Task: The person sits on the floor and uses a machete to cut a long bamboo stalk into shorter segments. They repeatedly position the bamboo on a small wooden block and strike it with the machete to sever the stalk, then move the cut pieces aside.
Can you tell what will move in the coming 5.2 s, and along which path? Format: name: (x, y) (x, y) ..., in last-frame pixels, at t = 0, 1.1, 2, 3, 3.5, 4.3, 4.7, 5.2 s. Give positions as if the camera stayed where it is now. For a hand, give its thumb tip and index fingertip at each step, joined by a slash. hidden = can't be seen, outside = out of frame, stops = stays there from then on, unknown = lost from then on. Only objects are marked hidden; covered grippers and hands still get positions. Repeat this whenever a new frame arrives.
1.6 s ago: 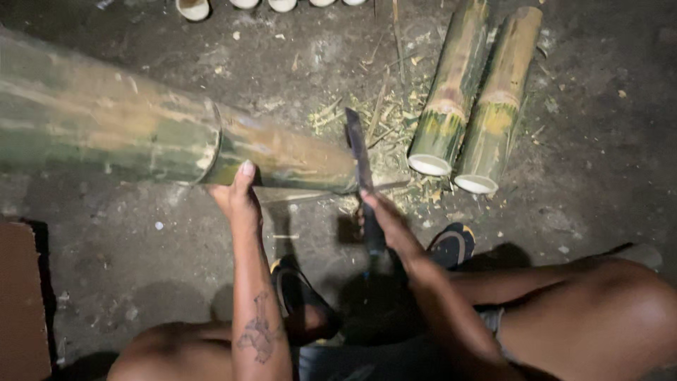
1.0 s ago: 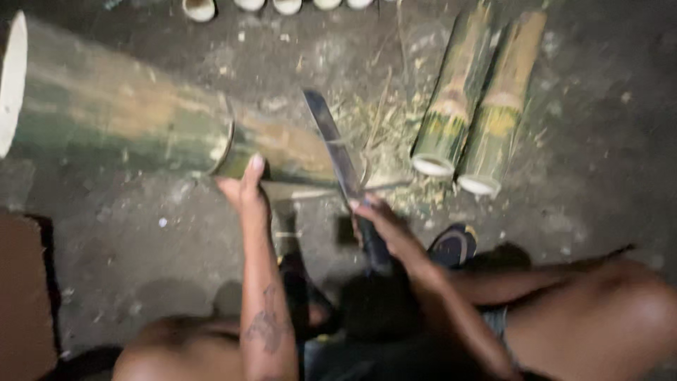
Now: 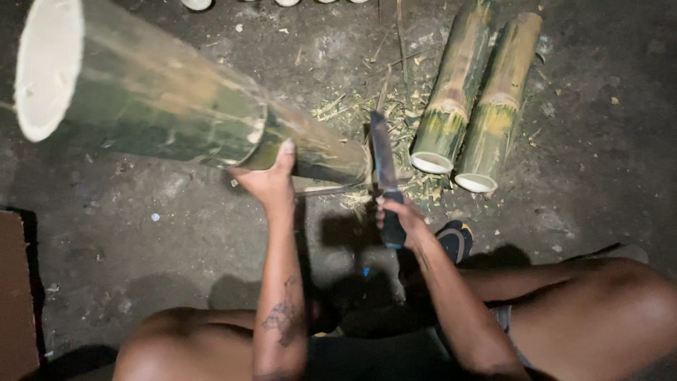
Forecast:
long green bamboo stalk: (227, 116) (241, 110) (248, 93) (243, 89) (238, 89) (241, 85) (261, 86) (281, 86)
machete with dark handle: (385, 169) (390, 96) (372, 120) (380, 160) (383, 160) (392, 91) (375, 129) (379, 147)
left hand: (288, 144)/(230, 140) (303, 139)/(242, 137) (317, 138)/(256, 125) (307, 127)/(255, 109) (301, 133)/(257, 112) (301, 130)/(260, 109) (320, 138)/(283, 110) (328, 136)/(279, 106)
right hand: (378, 201)/(378, 200) (384, 181)/(396, 175) (381, 185)/(387, 176) (385, 194)/(386, 183) (386, 195)/(390, 186) (394, 174)/(401, 165) (386, 188)/(390, 178) (385, 195)/(386, 187)

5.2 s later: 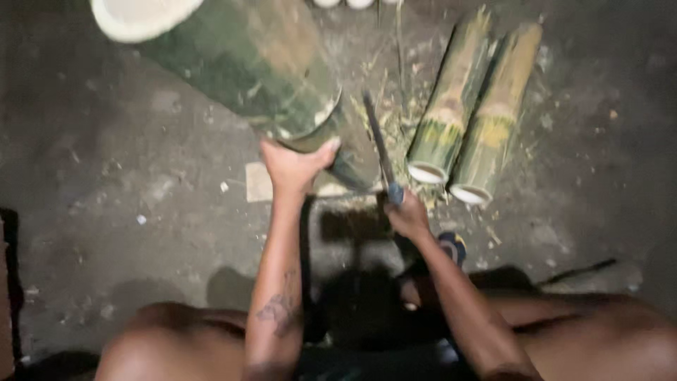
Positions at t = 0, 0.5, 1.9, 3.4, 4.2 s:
long green bamboo stalk: (286, 85) (264, 89) (199, 103) (209, 137) (209, 136)
machete with dark handle: (382, 150) (388, 164) (382, 177) (380, 186) (374, 212)
left hand: (334, 140)/(282, 106) (323, 138)/(285, 108) (248, 137)/(213, 120) (272, 177)/(244, 154) (275, 169)/(242, 152)
right hand: (386, 200)/(387, 192) (389, 212)/(392, 202) (386, 213)/(399, 204) (385, 230)/(378, 217) (375, 224)/(384, 214)

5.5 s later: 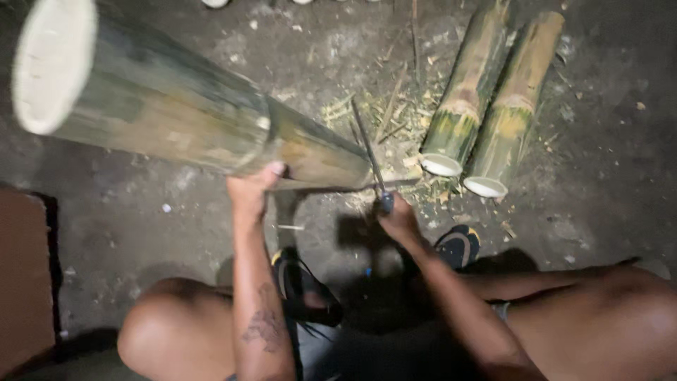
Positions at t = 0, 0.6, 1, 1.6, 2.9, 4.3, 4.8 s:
long green bamboo stalk: (222, 122) (223, 118) (222, 131) (226, 124) (212, 130) (200, 119) (199, 132)
machete with dark handle: (371, 159) (375, 193) (375, 172) (348, 153) (373, 155) (344, 177) (328, 153)
left hand: (279, 167)/(254, 143) (284, 166)/(260, 144) (280, 168)/(254, 143) (287, 161)/(263, 144) (269, 150)/(220, 143) (260, 147)/(201, 141) (246, 139)/(192, 154)
right hand: (370, 206)/(375, 197) (371, 206)/(374, 196) (375, 216)/(384, 207) (370, 219)/(376, 206) (372, 202)/(384, 198) (354, 226)/(362, 211) (358, 221)/(364, 203)

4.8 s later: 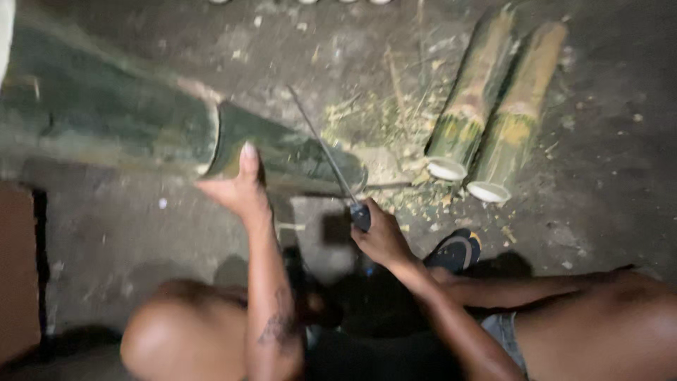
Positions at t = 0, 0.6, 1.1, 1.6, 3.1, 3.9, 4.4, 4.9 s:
long green bamboo stalk: (196, 135) (194, 146) (188, 148) (188, 142) (165, 155) (175, 162) (179, 154) (176, 129)
machete with dark handle: (328, 157) (367, 207) (366, 207) (363, 181) (356, 203) (366, 212) (377, 171) (383, 178)
left hand: (245, 143)/(189, 158) (245, 160)/(187, 164) (241, 156)/(178, 173) (240, 151)/(177, 183) (218, 147)/(168, 184) (224, 153)/(169, 196) (229, 161)/(168, 181) (232, 149)/(168, 162)
right hand: (358, 226)/(364, 208) (373, 224)/(379, 209) (369, 223)/(374, 205) (365, 215)/(377, 208) (362, 223)/(366, 210) (370, 225)/(373, 206) (378, 230)/(380, 221) (387, 229)/(388, 217)

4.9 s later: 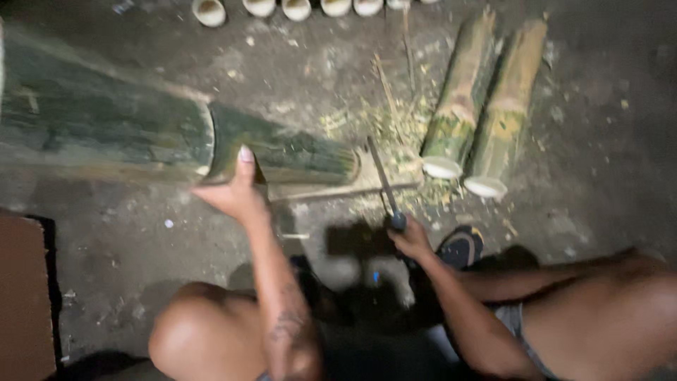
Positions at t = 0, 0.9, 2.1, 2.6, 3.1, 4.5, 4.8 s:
long green bamboo stalk: (193, 135) (200, 129) (195, 146) (195, 143) (190, 142) (185, 162) (184, 165)
machete with dark handle: (384, 182) (331, 161) (365, 187) (354, 172) (366, 209) (335, 187) (357, 190)
left hand: (243, 153)/(185, 166) (269, 164)/(224, 152) (253, 162)/(208, 153) (254, 159)/(208, 154) (246, 154)/(200, 156) (241, 153)/(193, 177) (240, 161)/(188, 193)
right hand: (390, 231)/(391, 220) (356, 225)/(362, 212) (367, 222)/(369, 210) (357, 216)/(364, 209) (360, 213)/(372, 205) (355, 226)/(360, 214) (370, 231)/(380, 210)

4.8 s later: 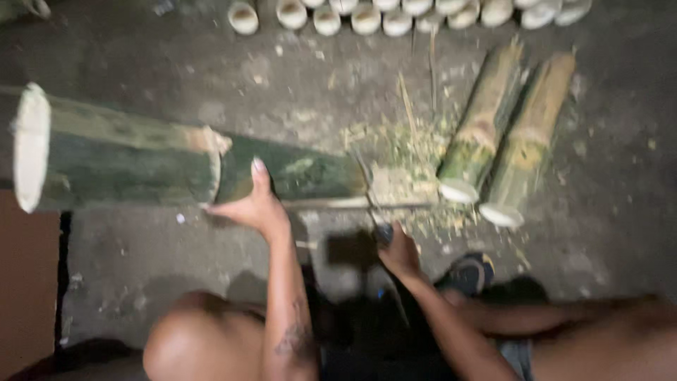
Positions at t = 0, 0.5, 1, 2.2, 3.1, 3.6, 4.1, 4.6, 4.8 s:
long green bamboo stalk: (201, 164) (218, 149) (211, 155) (214, 160) (210, 162) (215, 150) stops
machete with dark handle: (369, 196) (382, 220) (364, 221) (385, 218) (381, 223) (392, 187) (333, 182) (376, 218) (368, 206)
left hand: (255, 163)/(202, 192) (274, 172)/(222, 166) (267, 172)/(218, 172) (269, 164)/(213, 178) (266, 162)/(219, 180) (271, 172)/(231, 160) (273, 182)/(245, 155) stops
right hand: (380, 238)/(392, 217) (383, 236)/(384, 228) (373, 245)/(378, 220) (377, 231)/(385, 220) (377, 238)/(385, 221) (400, 243)/(402, 234) (364, 231)/(366, 212) (375, 232)/(380, 220) (369, 234)/(375, 215)

